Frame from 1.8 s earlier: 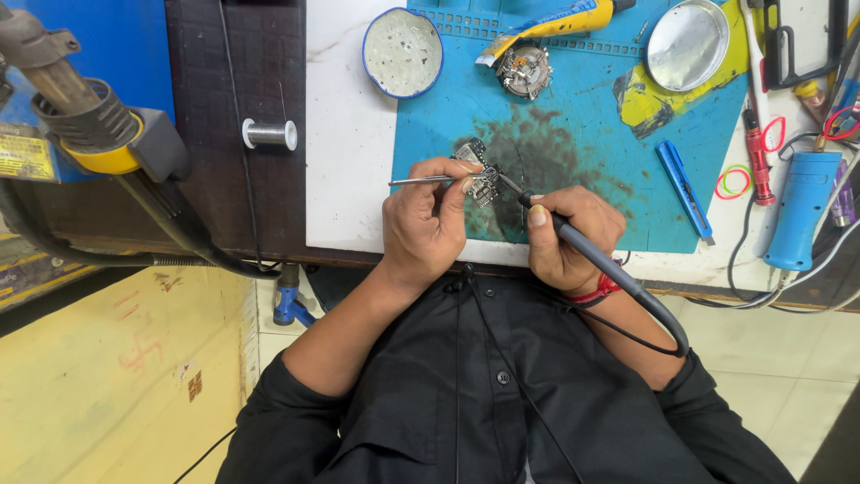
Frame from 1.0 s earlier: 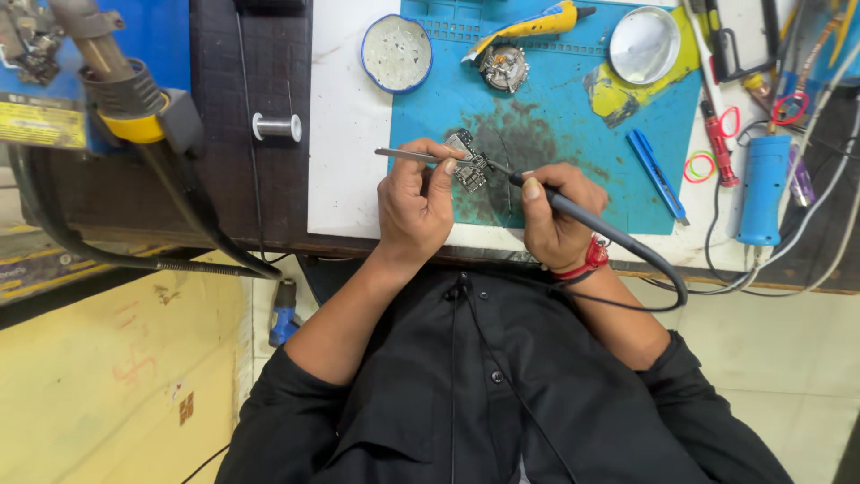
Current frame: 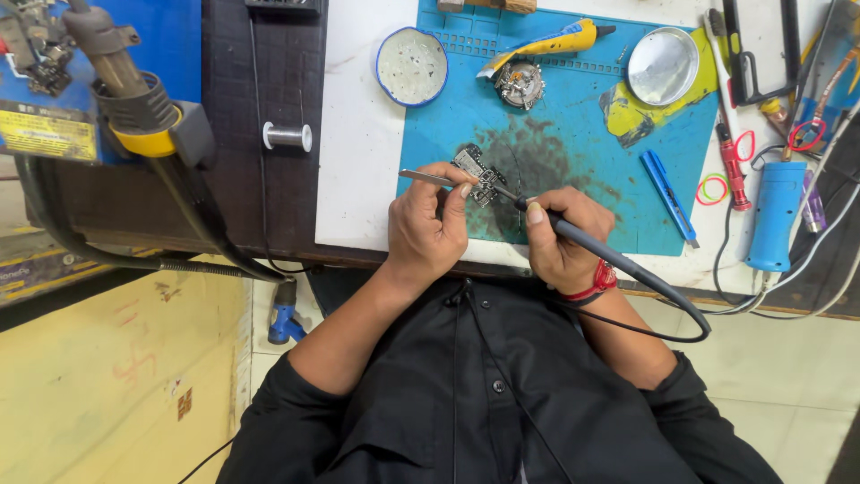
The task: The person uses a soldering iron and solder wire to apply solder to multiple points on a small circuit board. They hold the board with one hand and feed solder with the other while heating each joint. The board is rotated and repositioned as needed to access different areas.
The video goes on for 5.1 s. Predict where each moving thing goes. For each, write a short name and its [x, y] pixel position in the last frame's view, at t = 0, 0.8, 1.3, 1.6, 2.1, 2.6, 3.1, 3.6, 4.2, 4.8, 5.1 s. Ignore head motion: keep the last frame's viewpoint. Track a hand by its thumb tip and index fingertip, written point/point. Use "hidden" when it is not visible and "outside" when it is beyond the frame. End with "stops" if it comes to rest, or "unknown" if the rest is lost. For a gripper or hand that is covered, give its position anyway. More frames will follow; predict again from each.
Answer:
grey soldering iron: [568, 231] [568, 230] [530, 230] [543, 229] [553, 236] [573, 230] stops
metal tweezers: [439, 180] [434, 183] [427, 167] [413, 164] [418, 169] [428, 179] [429, 179] stops
left hand: [466, 182]/[461, 175] [463, 185]/[458, 177] [454, 173]/[449, 159] [442, 167]/[434, 154] [447, 173]/[439, 160] [452, 181]/[444, 169] [455, 180]/[450, 175] stops
right hand: [535, 203]/[537, 208] [536, 197]/[541, 180] [514, 198]/[512, 184] [521, 194]/[522, 180] [521, 198]/[527, 171] [534, 202]/[534, 202] [527, 204]/[529, 206] stops

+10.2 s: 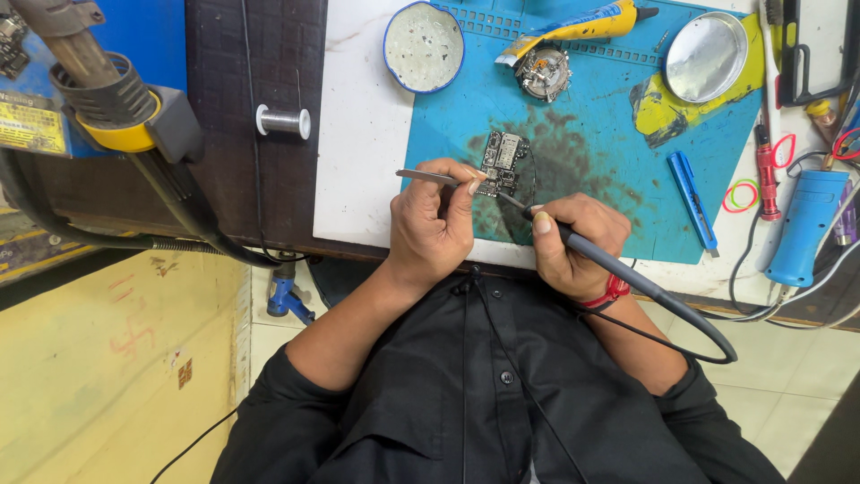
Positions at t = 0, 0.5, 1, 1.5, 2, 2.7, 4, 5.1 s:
grey soldering iron: [578, 242] [580, 243] [577, 243] [545, 241] [570, 232] [571, 246] stops
right hand: [540, 209]/[545, 214] [541, 210]/[545, 215] [539, 209]/[546, 215] [517, 201]/[519, 185] [537, 194]/[548, 171] [538, 215]/[546, 219] stops

